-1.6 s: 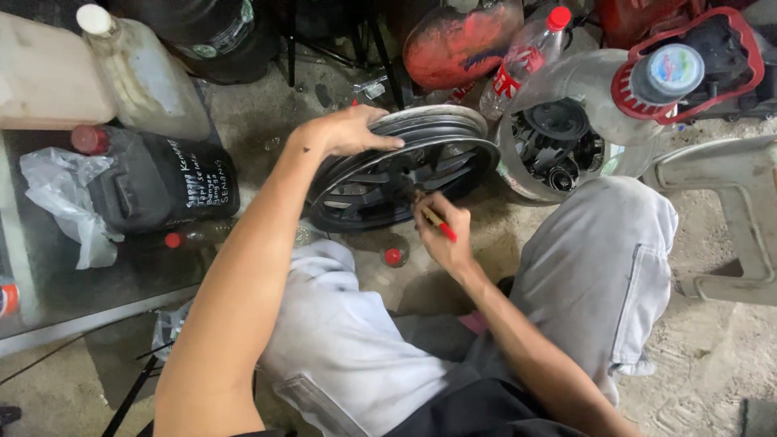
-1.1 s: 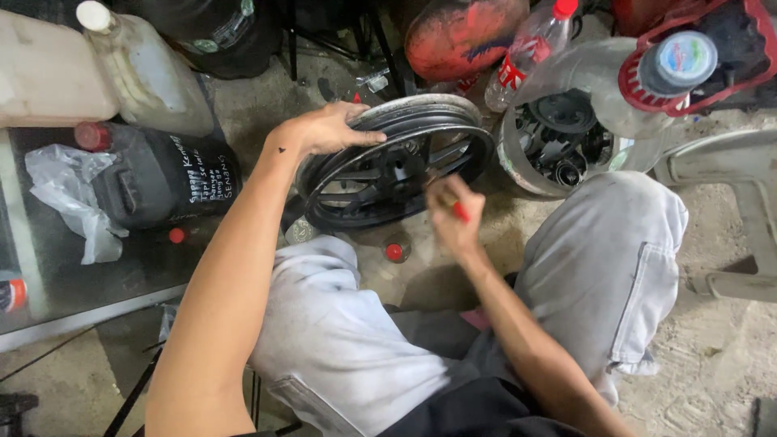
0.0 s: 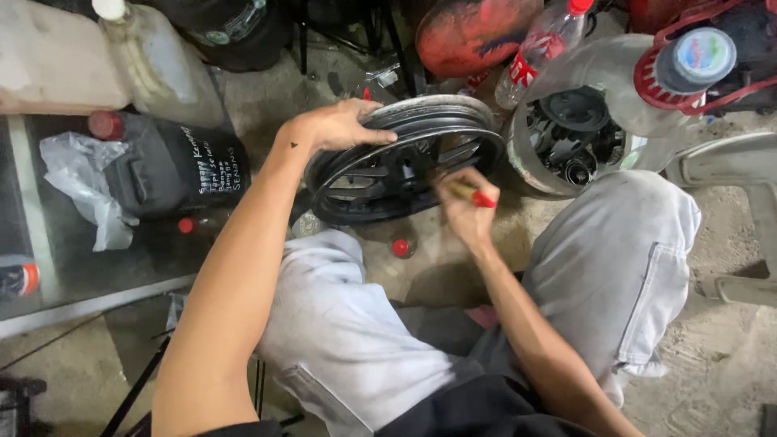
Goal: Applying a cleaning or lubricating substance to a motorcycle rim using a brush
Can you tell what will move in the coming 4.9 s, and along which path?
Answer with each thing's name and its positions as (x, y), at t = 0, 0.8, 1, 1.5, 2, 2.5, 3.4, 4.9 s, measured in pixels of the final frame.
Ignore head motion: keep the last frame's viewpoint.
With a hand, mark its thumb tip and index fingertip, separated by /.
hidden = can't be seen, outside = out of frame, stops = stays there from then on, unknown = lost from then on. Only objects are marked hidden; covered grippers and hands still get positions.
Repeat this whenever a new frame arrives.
wooden paintbrush with red tip: (459, 189) (450, 195) (446, 201) (460, 188) (470, 182) (463, 185) (441, 196) (465, 188)
left hand: (405, 142)/(392, 116) (404, 139)/(390, 117) (402, 140)/(391, 118) (401, 136)/(382, 110) (406, 138)/(394, 115) (404, 139)/(389, 113) (374, 138)/(360, 113) (400, 131)/(379, 104)
right hand: (442, 182)/(441, 184) (430, 188)/(433, 189) (426, 198)/(429, 196) (440, 181)/(445, 184) (439, 175)/(447, 177) (435, 184)/(442, 183) (417, 190)/(426, 188) (437, 175)/(449, 177)

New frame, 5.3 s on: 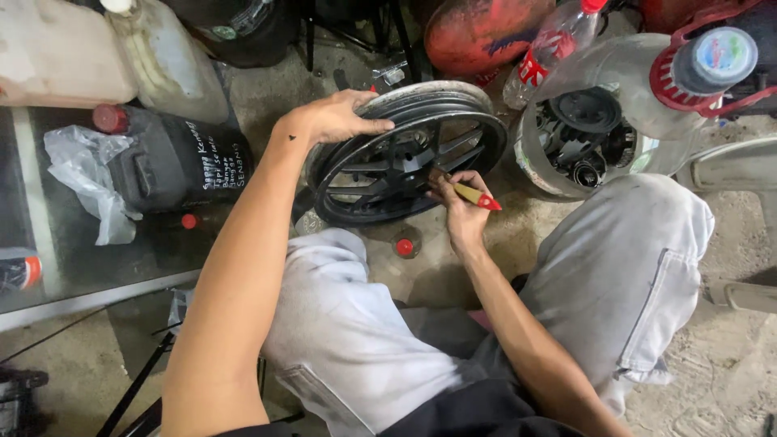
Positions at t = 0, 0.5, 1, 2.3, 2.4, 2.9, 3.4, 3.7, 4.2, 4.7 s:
wooden paintbrush with red tip: (463, 191) (464, 188) (516, 166) (476, 188) (489, 183) (483, 185) (437, 196) (449, 197) (458, 190) (458, 187)
left hand: (404, 130)/(386, 105) (408, 130)/(391, 107) (403, 134)/(387, 106) (408, 139)/(398, 115) (409, 139)/(395, 113) (406, 130)/(392, 107) (422, 130)/(408, 106) (418, 131)/(406, 106) (410, 126)/(396, 102) (408, 129)/(394, 98)
right hand: (438, 177)/(449, 179) (441, 176)/(451, 176) (496, 148)/(508, 151) (459, 180)/(460, 176) (473, 176)/(473, 169) (446, 178)/(454, 175) (422, 192)/(422, 189) (430, 198)/(430, 195) (434, 189)/(440, 187) (441, 188)/(441, 188)

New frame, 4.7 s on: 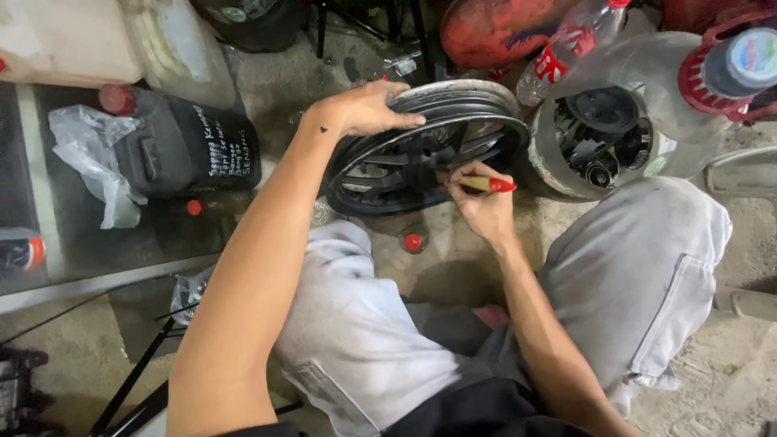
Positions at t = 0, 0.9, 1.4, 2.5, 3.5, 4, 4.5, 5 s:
wooden paintbrush with red tip: (471, 182) (421, 193) (394, 184) (459, 178) (457, 164) (459, 165) (456, 177) (448, 199)
left hand: (424, 121)/(408, 88) (432, 122)/(420, 103) (435, 125)/(425, 116) (434, 121)/(423, 111) (438, 135)/(425, 109) (444, 132)/(430, 107) (451, 137)/(432, 106) (441, 134)/(417, 98)
right hand: (453, 182)/(453, 183) (403, 192)/(406, 194) (366, 186)/(378, 184) (453, 188)/(444, 179) (438, 160)/(436, 160) (448, 160)/(446, 159) (442, 174)/(439, 169) (434, 198)/(430, 193)

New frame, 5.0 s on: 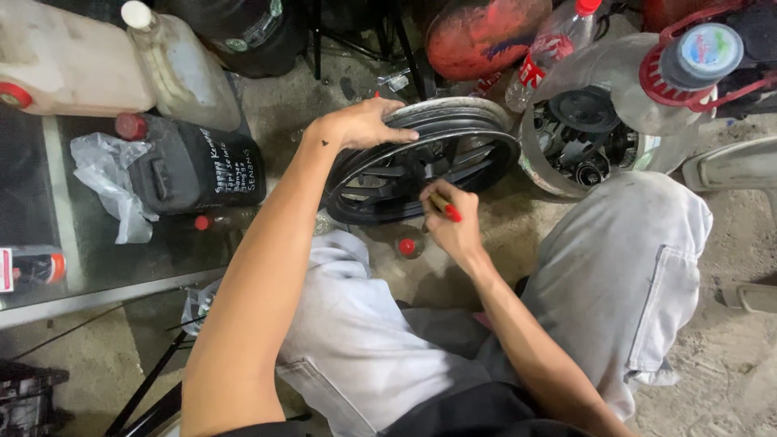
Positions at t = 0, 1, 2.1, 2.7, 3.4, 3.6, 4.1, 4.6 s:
wooden paintbrush with red tip: (438, 202) (464, 184) (446, 178) (456, 192) (491, 190) (468, 189) (470, 186) (476, 191)
left hand: (425, 139)/(404, 108) (408, 132)/(393, 107) (415, 135)/(404, 114) (411, 131)/(401, 108) stops
right hand: (425, 201)/(420, 197) (445, 186)/(442, 186) (429, 180)/(440, 178) (434, 186)/(444, 190) (483, 180)/(478, 180) (449, 185)/(455, 188) (462, 198)/(455, 191) (464, 200)/(465, 195)

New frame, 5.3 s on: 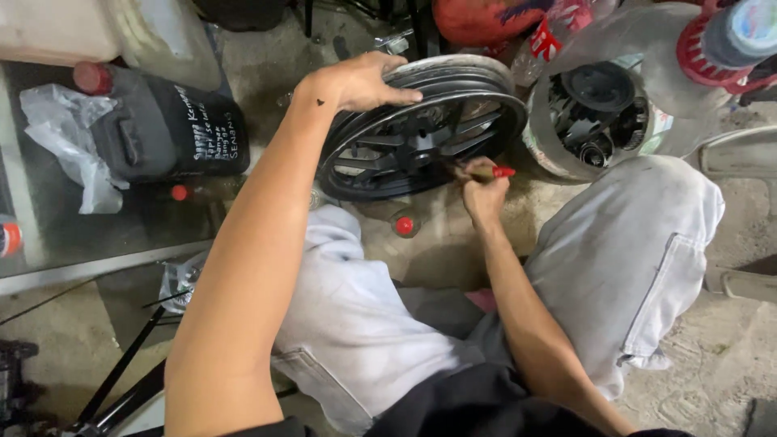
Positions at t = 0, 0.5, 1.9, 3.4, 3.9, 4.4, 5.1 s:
black motorcycle wheel rim: (421, 129) (421, 131) (430, 129) (428, 129) (431, 128) (433, 138) (421, 163)
wooden paintbrush with red tip: (478, 171) (452, 176) (405, 187) (537, 159) (508, 140) (599, 112) (545, 82)
left hand: (420, 97)/(404, 60) (417, 102)/(406, 78) (438, 99)/(425, 83) (430, 94)/(417, 84) (437, 91)/(414, 56) (448, 114)/(429, 80) (447, 102)/(431, 93)
right hand: (462, 171)/(468, 172) (433, 174)/(444, 176) (411, 201)/(391, 197) (521, 135)/(527, 149) (504, 126)/(516, 145) (558, 90)/(597, 88) (508, 89)/(523, 83)

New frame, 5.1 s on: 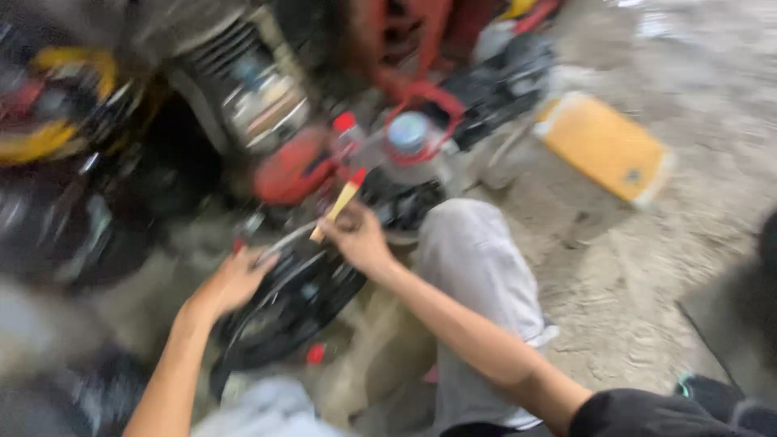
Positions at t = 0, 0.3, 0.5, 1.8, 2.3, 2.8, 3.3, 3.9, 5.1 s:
black motorcycle wheel rim: (291, 306) (292, 297) (282, 301) (291, 291) (282, 284) (278, 284) (284, 281) (282, 281) (290, 299)
wooden paintbrush with red tip: (338, 206) (339, 208) (312, 219) (344, 218) (332, 350) (325, 351) (309, 352) (331, 335) (331, 312)
small clear plastic bottle with red cap: (321, 352) (321, 352) (321, 352) (321, 352) (321, 352) (314, 363) (328, 383) (333, 346) (333, 333)
left hand: (282, 255)/(274, 252) (271, 261)/(280, 263) (275, 258)/(281, 259) (280, 253)/(289, 255) (275, 258)/(269, 261) (267, 258)/(255, 270) (277, 255)/(259, 271) (272, 255)/(264, 266) (247, 323)/(219, 284)
right hand: (316, 224)/(325, 214) (315, 228)/(325, 216) (291, 242)/(300, 226) (322, 243)/(322, 232) (324, 398)/(307, 340) (312, 382)/(306, 345) (296, 386)/(298, 382) (321, 371)/(322, 335) (324, 362)/(333, 315)

